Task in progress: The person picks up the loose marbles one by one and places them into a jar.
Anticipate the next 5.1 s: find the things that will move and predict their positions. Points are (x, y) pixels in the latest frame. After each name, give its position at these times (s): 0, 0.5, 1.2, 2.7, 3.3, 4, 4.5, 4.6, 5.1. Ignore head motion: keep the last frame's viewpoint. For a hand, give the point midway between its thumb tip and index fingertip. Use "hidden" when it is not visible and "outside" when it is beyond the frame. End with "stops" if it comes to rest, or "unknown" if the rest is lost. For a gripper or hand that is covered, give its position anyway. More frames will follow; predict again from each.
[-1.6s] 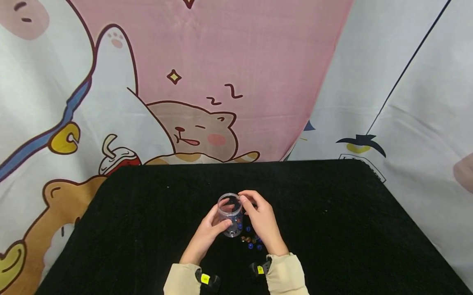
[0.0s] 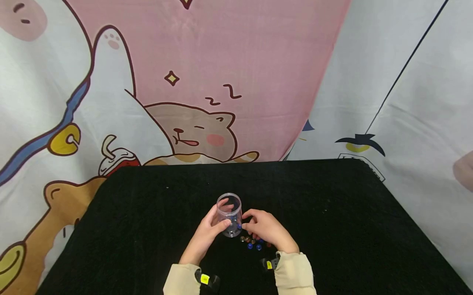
dark blue glass marble: hidden hidden (247, 227) hidden hidden (244, 203) (243, 198) (242, 198) (239, 198)
right hand: (247, 222) (249, 224) (250, 228) (250, 222) (250, 218) (247, 203) (248, 198) (247, 197) (243, 199)

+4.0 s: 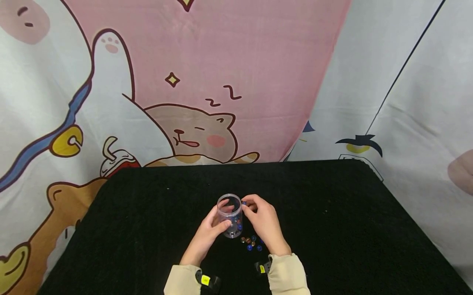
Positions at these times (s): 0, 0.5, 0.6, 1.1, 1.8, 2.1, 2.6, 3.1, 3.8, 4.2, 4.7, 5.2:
dark blue glass marble: (245, 203) (243, 199) (242, 198) (239, 199) (238, 199) (238, 199) (236, 208) hidden hidden hidden hidden hidden
right hand: (248, 204) (248, 198) (247, 198) (243, 199) (243, 200) (243, 201) (243, 200) (245, 199) (248, 202) (248, 207) (251, 214) (252, 221)

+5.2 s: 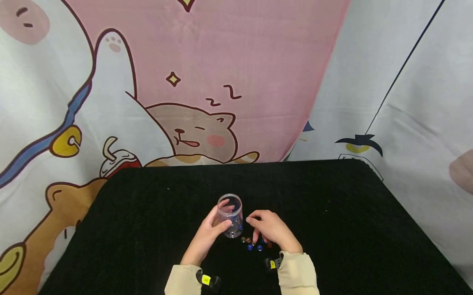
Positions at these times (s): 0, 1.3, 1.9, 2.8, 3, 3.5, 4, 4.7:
light blue glass marble: hidden hidden hidden (250, 229) (249, 229) (249, 224) (250, 217) (250, 209)
right hand: (253, 221) (253, 227) (254, 226) (254, 230) (254, 231) (255, 225) (254, 218) (255, 210)

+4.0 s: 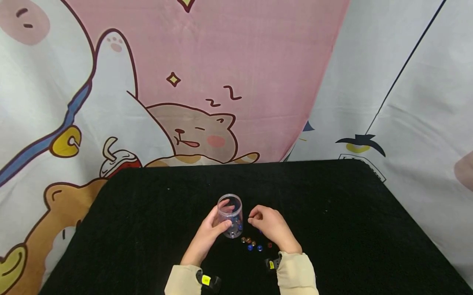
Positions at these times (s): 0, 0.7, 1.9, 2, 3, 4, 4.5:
light blue glass marble: (251, 217) (251, 209) (248, 200) (248, 200) (244, 198) (237, 201) (235, 210)
right hand: (255, 218) (256, 210) (253, 201) (253, 201) (249, 199) (242, 203) (243, 203)

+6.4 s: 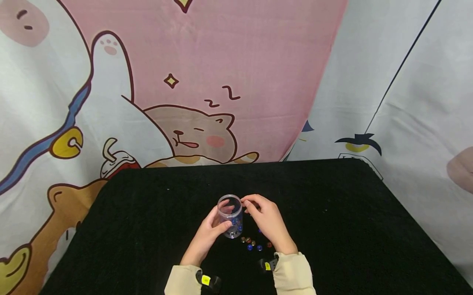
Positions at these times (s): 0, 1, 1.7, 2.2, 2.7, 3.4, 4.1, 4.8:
right hand: (249, 201) (249, 216) (248, 225) (248, 232) (249, 231) (253, 222) (259, 221) (258, 223)

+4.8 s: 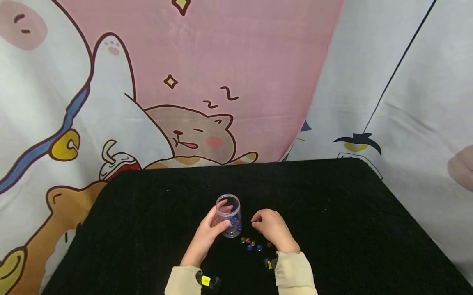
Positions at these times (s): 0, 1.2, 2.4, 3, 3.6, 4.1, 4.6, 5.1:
dark blue glass marble: (253, 222) (249, 200) (241, 197) (237, 198) hidden hidden hidden hidden
right hand: (258, 223) (252, 199) (244, 198) (240, 199) (240, 200) (240, 201) (242, 198) (247, 197)

